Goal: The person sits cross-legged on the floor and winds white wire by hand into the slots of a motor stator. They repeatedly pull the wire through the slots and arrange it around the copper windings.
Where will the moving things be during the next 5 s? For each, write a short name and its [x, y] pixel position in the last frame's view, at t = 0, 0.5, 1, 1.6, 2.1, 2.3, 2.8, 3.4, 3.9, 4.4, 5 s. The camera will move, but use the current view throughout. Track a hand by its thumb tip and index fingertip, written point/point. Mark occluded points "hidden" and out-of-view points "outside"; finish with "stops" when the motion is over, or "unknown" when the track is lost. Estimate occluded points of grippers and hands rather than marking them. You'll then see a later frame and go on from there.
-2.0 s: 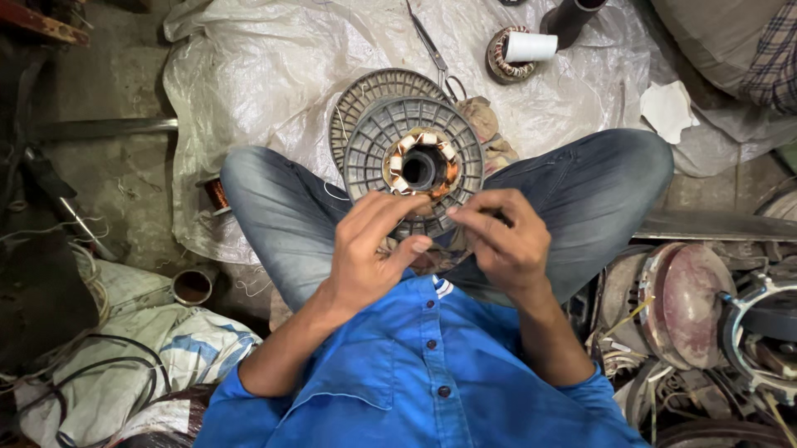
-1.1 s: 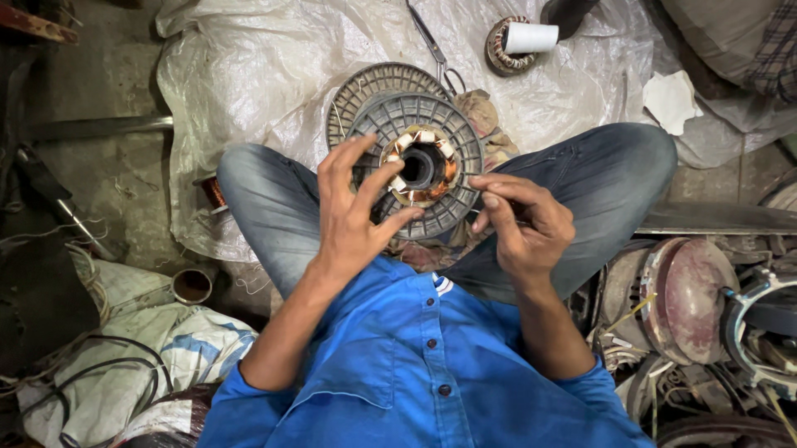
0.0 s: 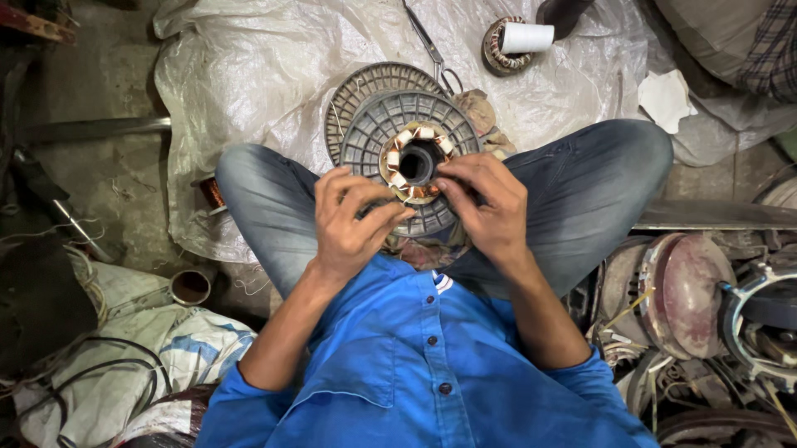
white binding string: [373, 193] [412, 201] [412, 239] [419, 201] [500, 188] [553, 166] [533, 173] [547, 173] [545, 167] [597, 160] [604, 156]
left hand: [417, 212]/[406, 202] [415, 242]/[406, 227] [424, 277]/[439, 272] [385, 228]/[415, 227] [399, 251]/[408, 243] [405, 255]/[418, 247] [397, 254]/[411, 248] [402, 258]/[417, 251] [395, 256]/[410, 250] [403, 263]/[418, 256] [403, 265]/[415, 259]
right hand: [440, 181]/[445, 166] [447, 210]/[452, 191] [454, 252]/[444, 239] [525, 230]/[525, 224] [663, 149]/[707, 125] [456, 230]/[466, 194] [660, 122]/[684, 111] [702, 123]/[705, 132] [695, 132]/[698, 134] [479, 208]/[493, 200] [477, 208]/[490, 204]

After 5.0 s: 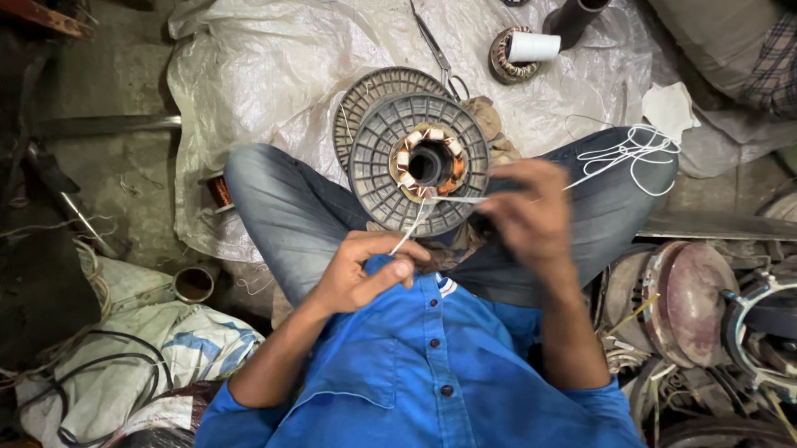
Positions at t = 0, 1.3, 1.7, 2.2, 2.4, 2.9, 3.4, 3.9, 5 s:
white binding string: [610, 158] [614, 152] [604, 151] [605, 147] [603, 144] [609, 136] [618, 140] [604, 138] [599, 136]
copper-wound stator with white insulation: [428, 163] [428, 163] [428, 163] [431, 158] [433, 154] [439, 146] [439, 146] [425, 159] [422, 151]
left hand: [408, 263]/[421, 257] [405, 226]/[425, 220] [406, 152]/[412, 137] [413, 200]/[421, 184] [405, 191]/[406, 179] [331, 14]/outside [401, 160]/[401, 137] [404, 210]/[415, 192] [408, 193]/[407, 181]
right hand: [483, 209]/[495, 206] [424, 225]/[419, 206] [434, 210]/[438, 203] [431, 211]/[440, 204] [432, 210]/[439, 203] [435, 206]/[444, 201] [426, 215]/[435, 209] stops

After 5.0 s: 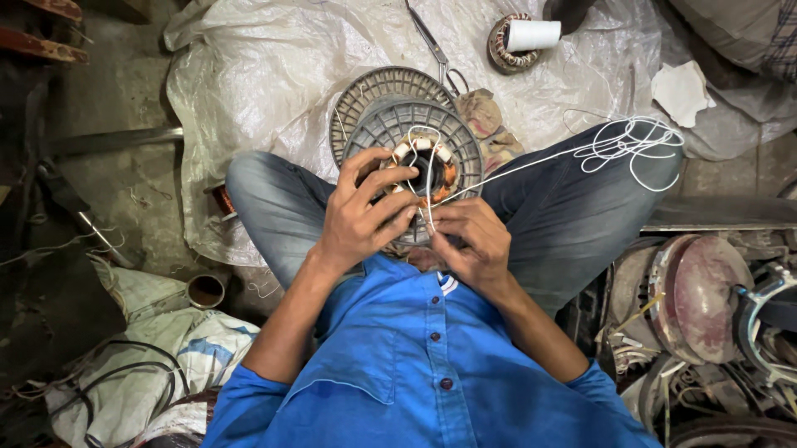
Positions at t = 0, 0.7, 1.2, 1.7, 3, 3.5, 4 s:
white binding string: [604, 148] [599, 152] [594, 151] [598, 150] [605, 149] [538, 168] [587, 158]
right hand: [428, 229]/[438, 226] [425, 200]/[431, 195] [423, 194]/[431, 189] [429, 184]/[434, 172] [470, 216]/[482, 207] [533, 191]/[557, 164] [445, 304]/[449, 289]

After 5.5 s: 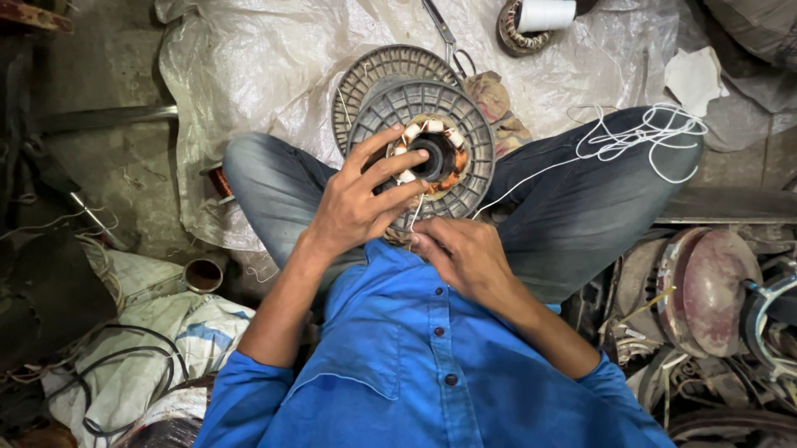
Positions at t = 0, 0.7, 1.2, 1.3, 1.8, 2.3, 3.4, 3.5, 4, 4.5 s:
white binding string: [610, 144] [614, 144] [615, 138] [612, 142] [615, 131] [461, 177] [415, 184] [403, 177] [404, 225] [420, 184]
left hand: [420, 200]/[432, 180] [410, 202]/[422, 185] [433, 251]/[432, 240] [435, 248]/[431, 235] [434, 269]/[423, 230] [325, 197]/[307, 167] [229, 180]/[240, 188] [132, 157]/[138, 162] [338, 225]/[340, 231] [378, 226]/[363, 187]
right hand: [414, 240]/[416, 230] [412, 252]/[412, 241] [463, 268]/[467, 253] [469, 257]/[473, 244] [440, 258]/[445, 246] [499, 190]/[508, 185] [475, 197]/[480, 187] [492, 187]/[497, 176] [446, 228]/[453, 219] [436, 239]/[446, 225]

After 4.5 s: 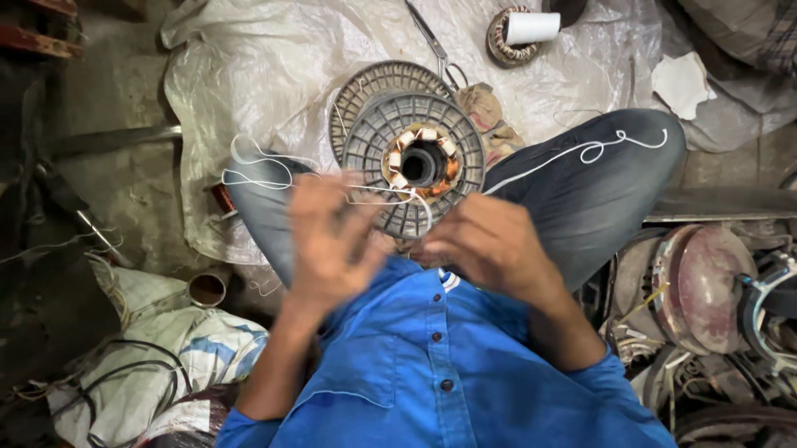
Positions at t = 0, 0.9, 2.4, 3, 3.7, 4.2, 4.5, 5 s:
white binding string: [411, 197] [406, 219] [358, 219] [308, 183] [307, 183] [284, 182] [287, 182] [292, 183]
left hand: [373, 238]/[356, 201] [324, 217]/[335, 217] [408, 316]/[406, 310] [430, 267]/[420, 243] [411, 218]/[407, 208] [406, 213]/[392, 179] [408, 210]/[405, 173] [409, 220]/[406, 211]
right hand: [429, 249]/[437, 235] [471, 223]/[478, 208] [503, 179]/[509, 166] [471, 216]/[472, 201] [442, 230]/[447, 216] [474, 177]/[475, 173] [454, 179]/[453, 173] [434, 191]/[438, 173]

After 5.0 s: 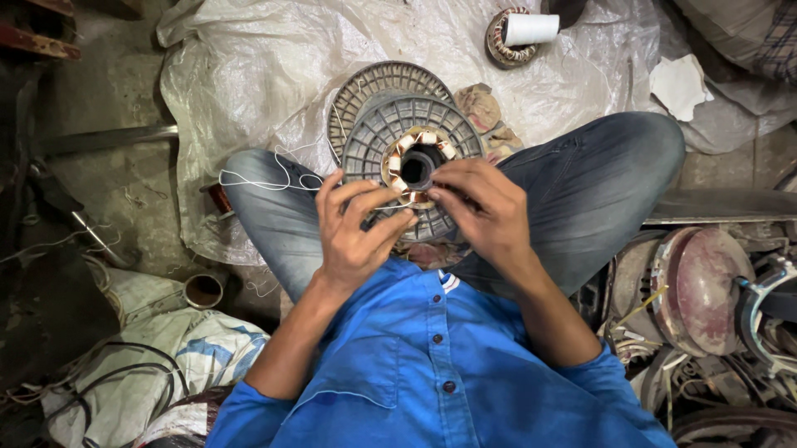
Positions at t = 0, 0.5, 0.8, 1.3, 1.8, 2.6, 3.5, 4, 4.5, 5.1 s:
white binding string: [293, 184] [326, 189] [356, 210] [428, 198] [411, 202] [437, 198] [446, 195] [576, 143] [523, 178] [519, 171]
left hand: [410, 221]/[407, 212] [414, 243]/[412, 234] [417, 268]/[421, 269] [387, 233]/[412, 238] [409, 243]/[426, 244] [415, 250]/[425, 250] [415, 252]/[423, 252] [413, 254]/[421, 252] stops
right hand: [435, 192]/[440, 174] [417, 299]/[416, 276] [436, 295]/[429, 255] [680, 119]/[708, 98] [525, 180]/[529, 177] [608, 133]/[625, 120] [471, 204]/[484, 189] [471, 206]/[488, 178] [579, 189]/[594, 135] [576, 155]/[581, 158]

